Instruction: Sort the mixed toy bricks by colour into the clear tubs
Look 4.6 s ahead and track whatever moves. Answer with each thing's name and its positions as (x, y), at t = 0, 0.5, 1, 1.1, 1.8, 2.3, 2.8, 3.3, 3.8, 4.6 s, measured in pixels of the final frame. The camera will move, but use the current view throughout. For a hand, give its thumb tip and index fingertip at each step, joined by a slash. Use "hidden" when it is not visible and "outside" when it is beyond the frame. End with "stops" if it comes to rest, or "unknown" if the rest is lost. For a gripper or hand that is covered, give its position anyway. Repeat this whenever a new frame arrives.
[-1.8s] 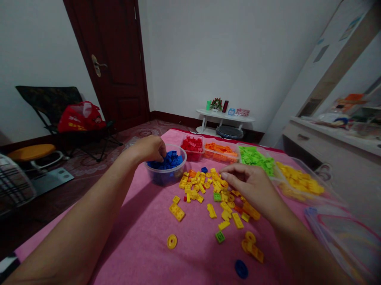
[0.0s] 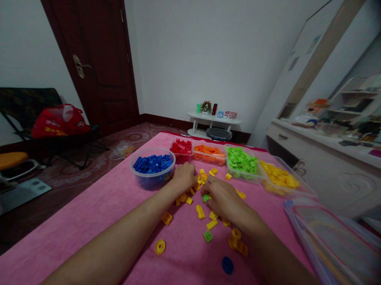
green square brick: (208, 236) (208, 238) (211, 232) (218, 210) hidden hidden hidden hidden hidden hidden
left hand: (196, 176)/(194, 173) (195, 176)/(195, 174) (195, 176)/(196, 173) (195, 176)/(196, 172) (195, 175)/(196, 173) (200, 171)/(202, 166) (176, 147)/(178, 144) (201, 188)/(204, 178) (202, 194)/(213, 189) (216, 167)/(220, 158)
right hand: (211, 198)/(203, 193) (217, 248)/(202, 234) (216, 241)/(209, 235) (224, 212)/(217, 212) (233, 155)/(232, 153) (224, 167)/(222, 167) (219, 186)/(213, 181) (218, 195)/(217, 190) (227, 196)/(220, 189) (223, 156)/(215, 161)

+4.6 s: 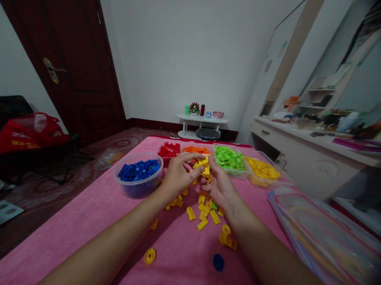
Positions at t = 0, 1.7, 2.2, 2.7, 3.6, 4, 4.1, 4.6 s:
left hand: (202, 168)/(205, 158) (200, 167)/(205, 164) (199, 171)/(205, 169) (195, 180)/(201, 177) (200, 186)/(205, 183) (200, 188)/(200, 171) (199, 189)/(201, 173) (186, 189)/(192, 189)

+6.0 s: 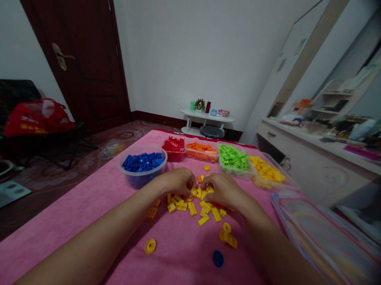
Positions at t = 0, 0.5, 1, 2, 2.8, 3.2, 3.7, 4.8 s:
left hand: (189, 197)/(193, 192) (192, 184)/(190, 182) (209, 163)/(210, 156) (196, 172)/(200, 170) (192, 189)/(200, 188) (197, 209)/(202, 200) (196, 185)/(198, 182) (212, 169)/(218, 160)
right hand: (209, 196)/(203, 189) (210, 199)/(203, 194) (216, 162)/(214, 162) (254, 148)/(253, 147) (215, 185)/(209, 177) (214, 183)/(207, 177) (213, 183)/(205, 182) (240, 160)/(235, 159)

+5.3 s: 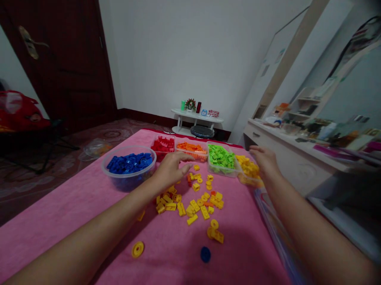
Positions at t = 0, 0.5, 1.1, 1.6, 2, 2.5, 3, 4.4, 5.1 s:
small orange bricks: hidden hidden hidden (188, 179) (192, 175) (197, 169) (207, 146) hidden hidden
left hand: (191, 164)/(195, 160) (176, 175)/(182, 170) (171, 163)/(176, 163) (167, 180)/(174, 176) (166, 184)/(174, 180) (194, 171)/(203, 164) (181, 150)/(187, 147) (186, 164)/(191, 165) (154, 200)/(165, 202)
right hand: (249, 150)/(249, 148) (197, 177)/(189, 173) (188, 182)/(186, 182) (191, 181)/(188, 178) (195, 173)/(192, 169) (197, 162)/(191, 162) (215, 136)/(206, 139) (188, 180)/(183, 180) (196, 183)/(193, 184)

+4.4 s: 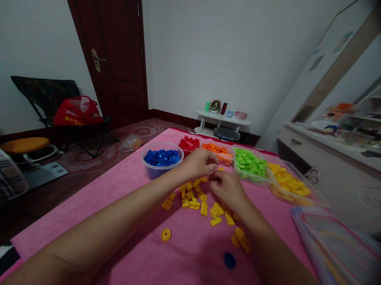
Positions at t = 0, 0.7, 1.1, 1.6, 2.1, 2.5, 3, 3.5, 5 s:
left hand: (214, 166)/(218, 167) (181, 195)/(190, 199) (184, 196)/(190, 200) (189, 198)/(198, 194) (183, 193)/(187, 195) (206, 181)/(212, 185) (197, 119)/(199, 127) outside (225, 200)/(228, 202)
right hand: (214, 182)/(209, 182) (221, 187)/(218, 187) (222, 190)/(215, 188) (215, 178)/(209, 174) (212, 181)/(206, 178) (207, 185)/(199, 181) (230, 166)/(229, 169) (245, 159)/(243, 161) (243, 196)/(240, 193)

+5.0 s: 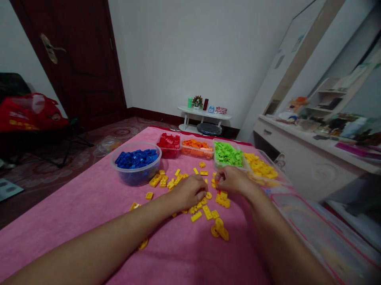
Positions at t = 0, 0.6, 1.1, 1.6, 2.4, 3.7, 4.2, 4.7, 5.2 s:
handful of yellow bricks: hidden hidden hidden hidden hidden (195, 177) (192, 180) (239, 159) (254, 154)
left hand: (205, 193)/(208, 194) (205, 192)/(207, 193) (205, 192)/(207, 193) (205, 192)/(206, 193) (207, 191)/(205, 191) (191, 157)/(192, 165) (194, 153)/(205, 158) (190, 152)/(201, 160) (190, 154)/(199, 162)
right hand: (221, 186)/(218, 184) (210, 172)/(209, 174) (204, 133)/(206, 133) (210, 181)/(206, 170) (209, 181)/(206, 182) (197, 167)/(198, 166) (198, 164)/(190, 166) (241, 145)/(233, 149) (286, 135)/(265, 139)

